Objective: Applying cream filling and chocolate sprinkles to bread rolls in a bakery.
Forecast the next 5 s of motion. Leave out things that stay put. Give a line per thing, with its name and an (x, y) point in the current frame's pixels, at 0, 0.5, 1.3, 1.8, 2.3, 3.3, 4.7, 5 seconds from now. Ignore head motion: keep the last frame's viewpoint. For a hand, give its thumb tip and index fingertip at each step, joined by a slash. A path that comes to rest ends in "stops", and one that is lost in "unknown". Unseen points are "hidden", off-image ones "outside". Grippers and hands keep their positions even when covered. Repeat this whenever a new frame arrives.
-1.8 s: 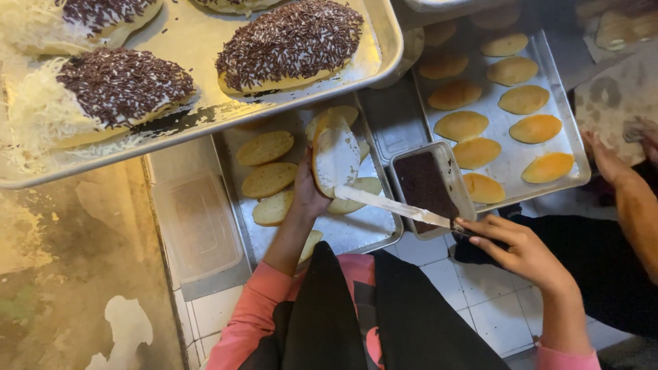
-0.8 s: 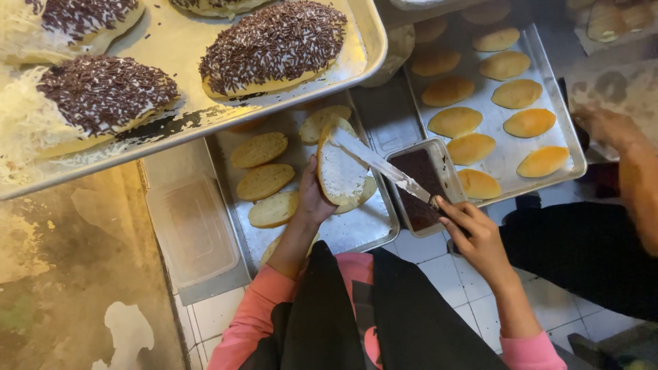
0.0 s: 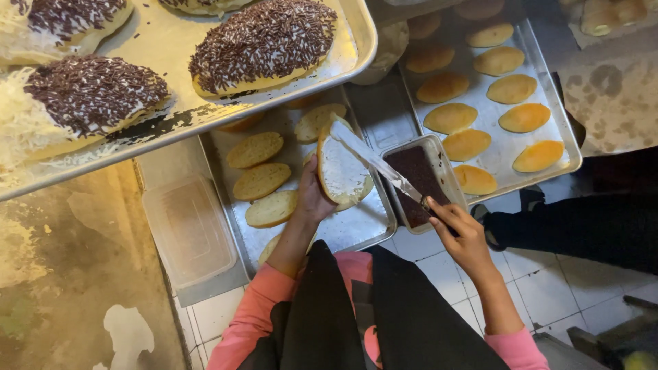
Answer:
cream-covered bread roll half: (342, 164) (341, 163) (337, 154) (369, 146) (355, 155) (365, 224) (428, 221) (418, 214)
long spatula with black handle: (393, 176) (402, 180) (401, 182) (415, 243) (387, 226) (418, 194) (457, 203) (455, 205)
left hand: (312, 157)/(336, 149) (307, 153)/(336, 146) (311, 141)/(334, 136) (355, 132)/(383, 123) (329, 138)/(364, 138) (336, 235)/(352, 200) (404, 226)/(423, 194) (394, 213)/(415, 190)
right hand: (431, 221)/(430, 198) (445, 222)/(441, 200) (436, 225)/(437, 203) (432, 293)/(434, 273) (409, 274)/(410, 255) (462, 224)/(450, 204) (492, 241)/(482, 219) (491, 243)/(480, 221)

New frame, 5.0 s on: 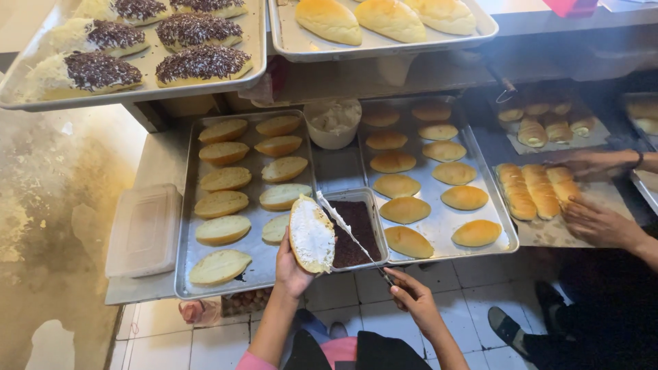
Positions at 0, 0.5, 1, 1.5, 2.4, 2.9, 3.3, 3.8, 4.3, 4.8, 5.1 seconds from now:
cream-covered bread roll half: (311, 235) (304, 232) (326, 210) (413, 134) (337, 212) (359, 206) (345, 176) (293, 171) (267, 173) (269, 179) (279, 193)
long spatula with black handle: (362, 248) (364, 244) (390, 238) (457, 291) (401, 229) (404, 232) (389, 233) (353, 239) (340, 244) (327, 228) (331, 182)
left hand: (287, 227)/(312, 214) (282, 226)/(300, 214) (304, 200)/(328, 193) (397, 118)/(426, 115) (319, 198)/(340, 191) (341, 193)/(364, 187) (321, 165)/(347, 163) (271, 161)/(293, 157) (245, 167)/(269, 162) (246, 175)/(269, 170) (259, 184)/(281, 178)
right hand: (393, 290)/(388, 270) (396, 286)/(390, 266) (414, 290)/(411, 271) (457, 343)/(460, 324) (421, 279)/(419, 259) (427, 284)/(425, 265) (417, 272)/(417, 251) (383, 261)/(378, 239) (366, 264)/(364, 245) (346, 253)/(346, 234) (341, 211)/(344, 193)

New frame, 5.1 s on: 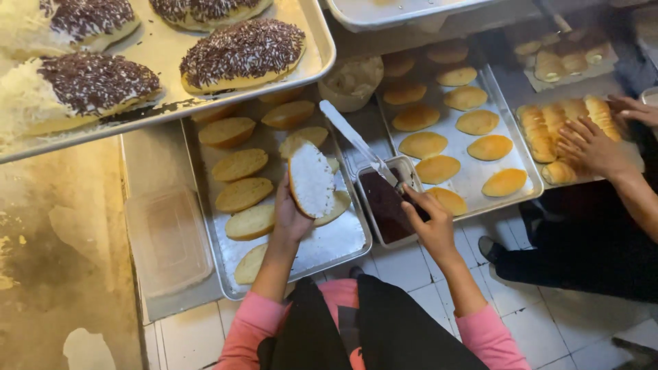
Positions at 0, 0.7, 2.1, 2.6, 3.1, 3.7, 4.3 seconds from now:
cream-covered bread roll half: (311, 181) (301, 216) (275, 234) (272, 242) (281, 227) (334, 225) (389, 237)
long spatula with black handle: (378, 165) hidden (372, 107) stops
stack of stained baking papers: hidden outside hidden hidden hidden (615, 58) outside
left hand: (285, 174)/(308, 162) (279, 210)/(296, 197) (249, 232)/(264, 216) (244, 244)/(259, 226) (256, 224)/(273, 208) (315, 211)/(336, 206) (379, 219)/(398, 219)
right hand: (404, 204)/(405, 183) (361, 100)/(369, 90) unknown

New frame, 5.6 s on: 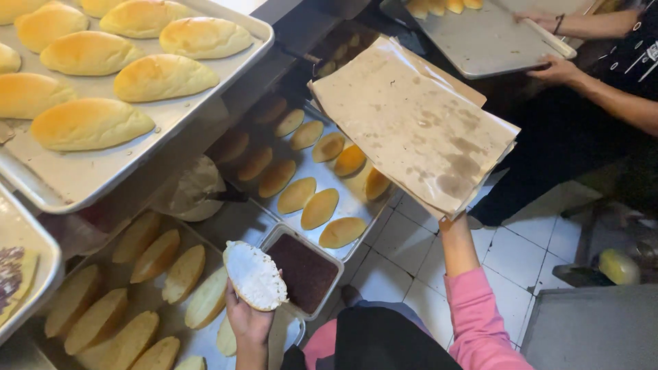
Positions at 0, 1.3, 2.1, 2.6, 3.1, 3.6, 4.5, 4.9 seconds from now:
cream-covered bread roll half: (255, 275) (281, 246) (292, 239) (285, 241) (281, 233) (276, 238) (275, 249) (202, 352)
left hand: (229, 279)/(245, 257) (256, 248)/(272, 227) (268, 239)/(285, 219) (260, 241)/(274, 221) (257, 237)/(269, 216) (252, 242)/(264, 220) (248, 260)/(265, 233) outside/(185, 335)

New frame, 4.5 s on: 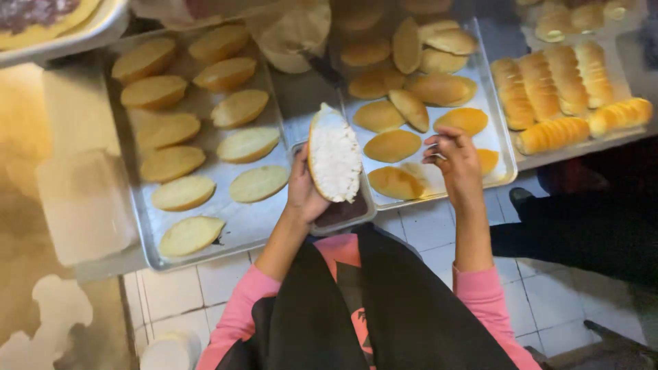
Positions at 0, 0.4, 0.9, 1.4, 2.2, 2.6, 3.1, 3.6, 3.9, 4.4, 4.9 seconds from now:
cream-covered bread roll half: (334, 154) (217, 186) (217, 187) (294, 146) (313, 154) (313, 161) (308, 164) stops
left hand: (305, 145)/(336, 133) (185, 183)/(211, 162) (191, 176)/(219, 163) (271, 143)/(291, 136) (299, 147)/(308, 136) (305, 153)/(313, 143) (302, 156)/(309, 144) stops
right hand: (444, 142)/(440, 130) (321, 172)/(321, 163) (329, 168)/(336, 160) (321, 177)/(335, 149) (327, 170)/(333, 164) (322, 154)/(329, 151) (341, 149)/(337, 142) (340, 187)/(339, 163) (326, 167)/(330, 154) (331, 164)/(331, 152) (340, 189)/(338, 166)

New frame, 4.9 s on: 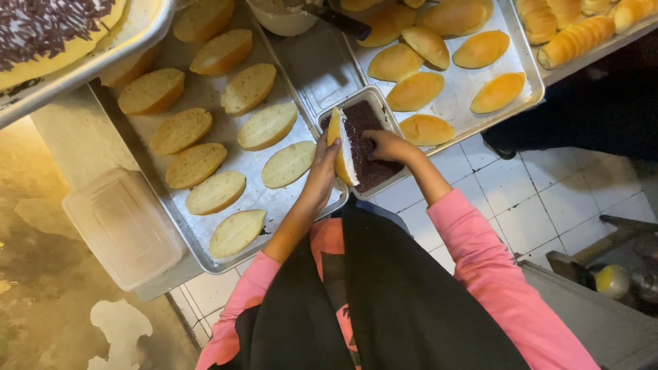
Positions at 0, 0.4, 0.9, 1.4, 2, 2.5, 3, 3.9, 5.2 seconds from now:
cream-covered bread roll half: (341, 147) (343, 148) (348, 151) (346, 148) (347, 148) (346, 147) (343, 142) (351, 149) (314, 195)
left hand: (337, 141)/(335, 126) (340, 141)/(337, 125) (345, 143)/(343, 128) (342, 142)/(338, 127) (344, 142)/(339, 127) (343, 141)/(339, 125) (339, 140)/(330, 120) (349, 144)/(344, 128) (319, 177)/(309, 183)
right hand: (369, 161)/(361, 137) (365, 145)/(364, 127) (359, 124)/(357, 111) (373, 156)/(360, 128) (374, 143)/(371, 125) (375, 150)/(369, 133) (373, 166)/(369, 142) (370, 132)/(366, 119) (380, 152)/(377, 140)

